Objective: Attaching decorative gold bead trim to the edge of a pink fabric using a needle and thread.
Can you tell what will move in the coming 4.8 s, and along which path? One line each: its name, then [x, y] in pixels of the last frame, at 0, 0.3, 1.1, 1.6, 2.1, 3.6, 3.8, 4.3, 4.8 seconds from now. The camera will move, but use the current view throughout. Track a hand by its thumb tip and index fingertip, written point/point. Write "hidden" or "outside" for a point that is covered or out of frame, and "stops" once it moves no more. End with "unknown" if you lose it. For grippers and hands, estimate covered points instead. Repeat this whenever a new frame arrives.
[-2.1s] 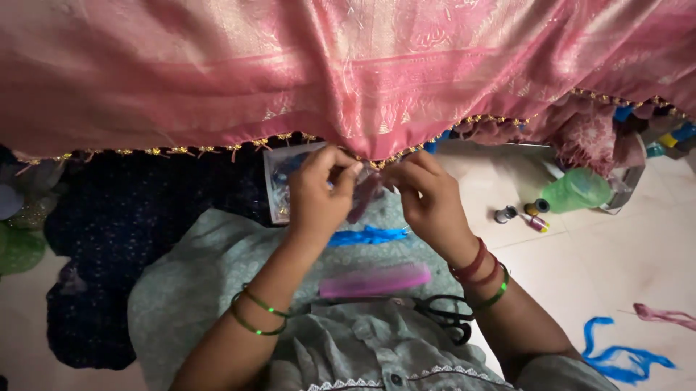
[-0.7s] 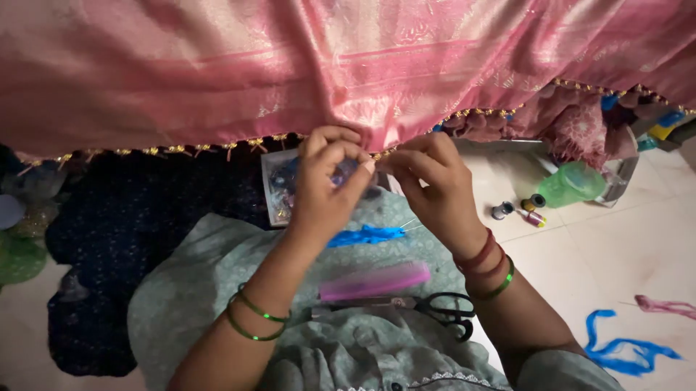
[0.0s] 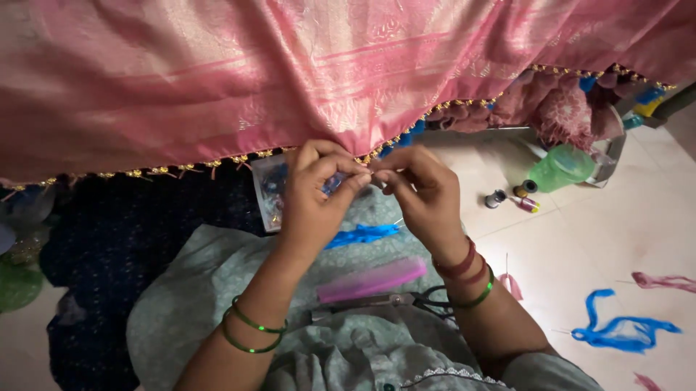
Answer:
black-handled scissors: [413, 300] [413, 300] [413, 300] [432, 315] [442, 247] [441, 175] [432, 174] [425, 176] [446, 252]
pink thread bundle with needle: [368, 178] [360, 189] [354, 188] [344, 160] [349, 161] [360, 161] [360, 164] [358, 167] [337, 215]
pink silk fabric with gold bead trim: [348, 76] [348, 75] [337, 85] [344, 79] [331, 81] [343, 75] [337, 83] [332, 90] [318, 137]
left hand: [365, 179]/[361, 172] [346, 168]/[347, 166] [347, 185]/[346, 186] [341, 145]/[338, 148] [342, 163]/[342, 165] [360, 162]/[365, 163] [360, 164]/[363, 171] [357, 165]/[358, 164] [333, 214]/[340, 214]
right hand: [376, 177]/[376, 169] [389, 168]/[393, 166] [396, 258]/[392, 253] [478, 345]/[467, 323] [476, 300]/[475, 292] [470, 215]/[479, 184] [463, 215]/[473, 179] [453, 215]/[477, 191] [487, 275]/[468, 258]

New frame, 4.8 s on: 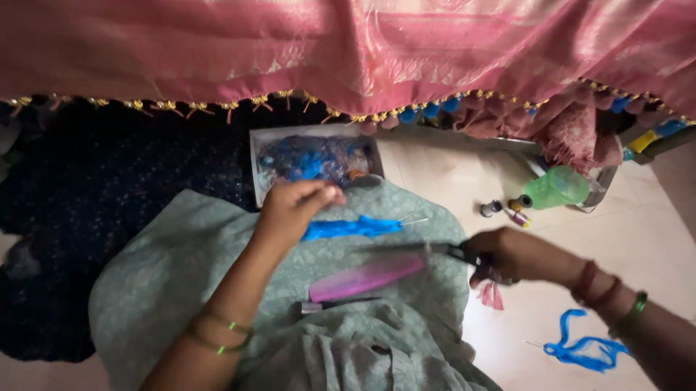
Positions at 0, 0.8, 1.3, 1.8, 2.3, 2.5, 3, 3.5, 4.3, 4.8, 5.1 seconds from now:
black-handled scissors: [444, 250] [457, 302] stops
pink plastic comb: [365, 278] [365, 278] [365, 278] [365, 278] [365, 278] [365, 278] [365, 278] [380, 291] [533, 253] [461, 256] [455, 266]
pink thread bundle with needle: [335, 197] [292, 291] [350, 161] [359, 204] [427, 226] [432, 212] [346, 227] [270, 240] [458, 248] [447, 252] [444, 251]
left hand: [331, 194]/[338, 196] [264, 320]/[276, 318] [291, 190]/[285, 168] [348, 244]/[334, 207] [323, 273]/[320, 269] [335, 274]/[327, 252] [285, 272]/[290, 261] [263, 240]/[268, 232] [426, 264]/[430, 259] [401, 260]/[403, 264] [391, 263]/[392, 266]
right hand: [476, 277]/[459, 258] [317, 255]/[305, 250] [425, 147]/[420, 132] [378, 206]/[375, 198] [546, 188]/[517, 198] [447, 232]/[435, 223] [366, 272]/[362, 259] [408, 304]/[403, 294] [512, 283]/[521, 270] [486, 289]/[490, 280] [488, 293]/[490, 285]

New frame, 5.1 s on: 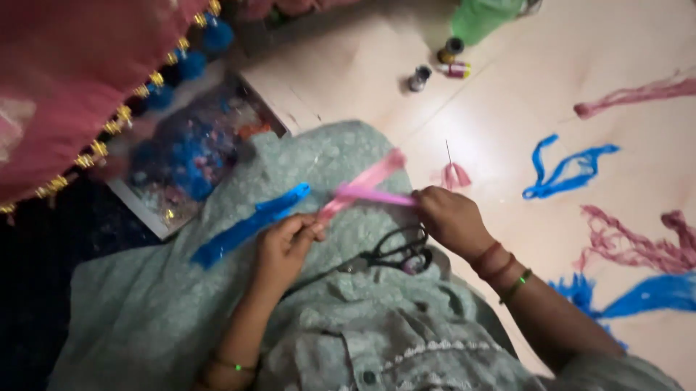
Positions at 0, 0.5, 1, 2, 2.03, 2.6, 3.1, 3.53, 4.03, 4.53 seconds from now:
pink plastic comb: [378, 197] [423, 148] [378, 179] [318, 259] stops
pink thread bundle with needle: [363, 184] [362, 185] [353, 183] [256, 244] [271, 231] [374, 166] [244, 227] [242, 200] [226, 211] [202, 211]
pink silk fabric with gold bead trim: [74, 78] [74, 78] [74, 78] [74, 78] [74, 78] [74, 78] [85, 57] [67, 81] [19, 98] outside
left hand: [313, 226]/[317, 227] [320, 232]/[323, 230] [310, 232]/[315, 230] [271, 249]/[261, 226] [274, 246]/[266, 224] [223, 191]/[193, 161] [201, 169]/[212, 162] [217, 198]/[236, 187] [217, 215]/[225, 209] [212, 212]/[215, 212]
right hand: [428, 199]/[427, 190] [437, 184]/[438, 175] [425, 190]/[423, 179] [257, 253]/[248, 250] [250, 253]/[242, 251] [413, 108]/[412, 107] [271, 180]/[270, 169] [247, 185]/[234, 180] [241, 203]/[228, 185] [190, 208]/[181, 194]

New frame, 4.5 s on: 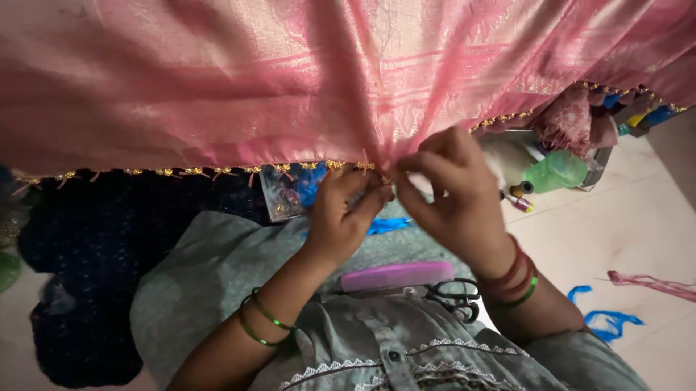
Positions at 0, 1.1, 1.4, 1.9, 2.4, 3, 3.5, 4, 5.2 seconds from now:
pink thread bundle with needle: [389, 182] [397, 215] [398, 221] [392, 206] [382, 184] [388, 184] [426, 230] [388, 176] [383, 184]
pink silk fabric with gold bead trim: [359, 80] [340, 71] [377, 83] [427, 80] [402, 85] [393, 87] [382, 83] [367, 82] [372, 80]
left hand: [382, 190]/[381, 192] [378, 182]/[375, 183] [369, 191]/[368, 182] [378, 193]/[383, 180] [370, 191]/[367, 186] [374, 194]/[369, 191] [365, 196]/[362, 183] [370, 179]/[376, 178] [374, 187]/[374, 182]

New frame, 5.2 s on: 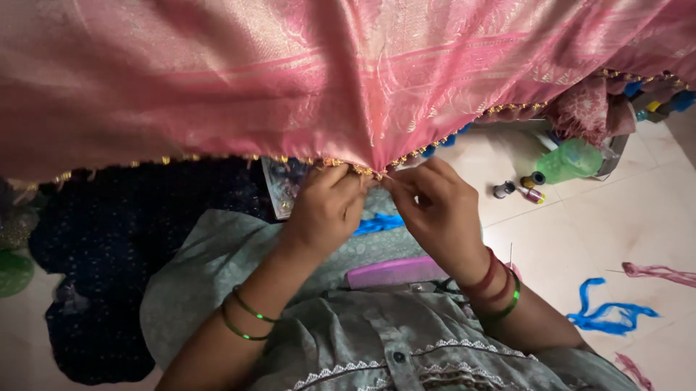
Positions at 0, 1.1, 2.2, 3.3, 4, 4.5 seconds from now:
pink thread bundle with needle: [375, 182] [392, 221] [364, 189] [373, 187] [355, 206] [371, 200]
pink silk fabric with gold bead trim: [353, 78] [344, 86] [351, 95] [339, 79] stops
left hand: [366, 186]/[366, 181] [355, 185]/[365, 170] [363, 196]/[364, 190] [359, 167]/[369, 166] [352, 183]/[363, 182] [338, 178]/[336, 175]
right hand: [390, 186]/[395, 180] [388, 181]/[383, 190] [377, 183]/[381, 178] [375, 208]/[380, 200] [357, 249]/[355, 238] [409, 233]/[402, 224]

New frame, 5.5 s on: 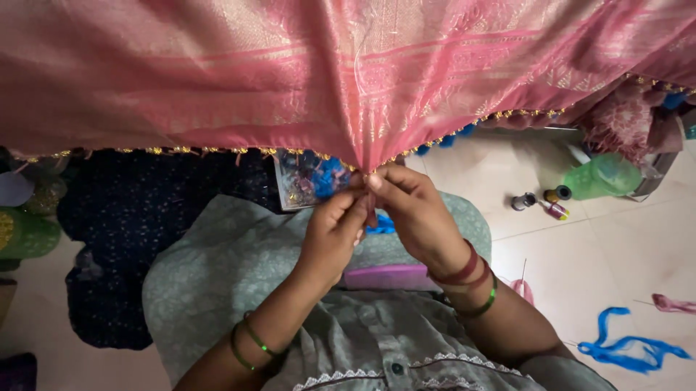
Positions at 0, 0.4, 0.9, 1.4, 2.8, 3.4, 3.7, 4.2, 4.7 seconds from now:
pink plastic comb: [389, 278] [389, 278] [389, 278] [389, 278] [440, 167] [444, 167] [443, 183] [440, 191] [420, 231]
pink thread bundle with needle: [371, 209] [372, 198] [380, 224] [360, 193] [365, 203] [356, 197] [359, 176] [366, 170] [358, 186]
pink silk fabric with gold bead trim: [357, 76] [356, 81] [363, 80] [350, 122] [367, 71] [362, 68] [357, 62] [353, 59] [352, 53]
left hand: [365, 201]/[377, 202] [360, 187]/[360, 174] [369, 179]/[374, 178] [367, 159]/[375, 158] [368, 153]/[383, 167] [366, 150]/[379, 160] [366, 149]/[376, 156] [366, 149]/[374, 157] [364, 155]/[377, 161]
right hand: [378, 181]/[365, 189] [379, 189]/[369, 192] [379, 193]/[367, 200] [383, 215]/[385, 202] [428, 175]/[415, 172] [435, 177]/[418, 177] [441, 179]/[405, 185] [444, 183]/[413, 173] [427, 237]/[402, 233]

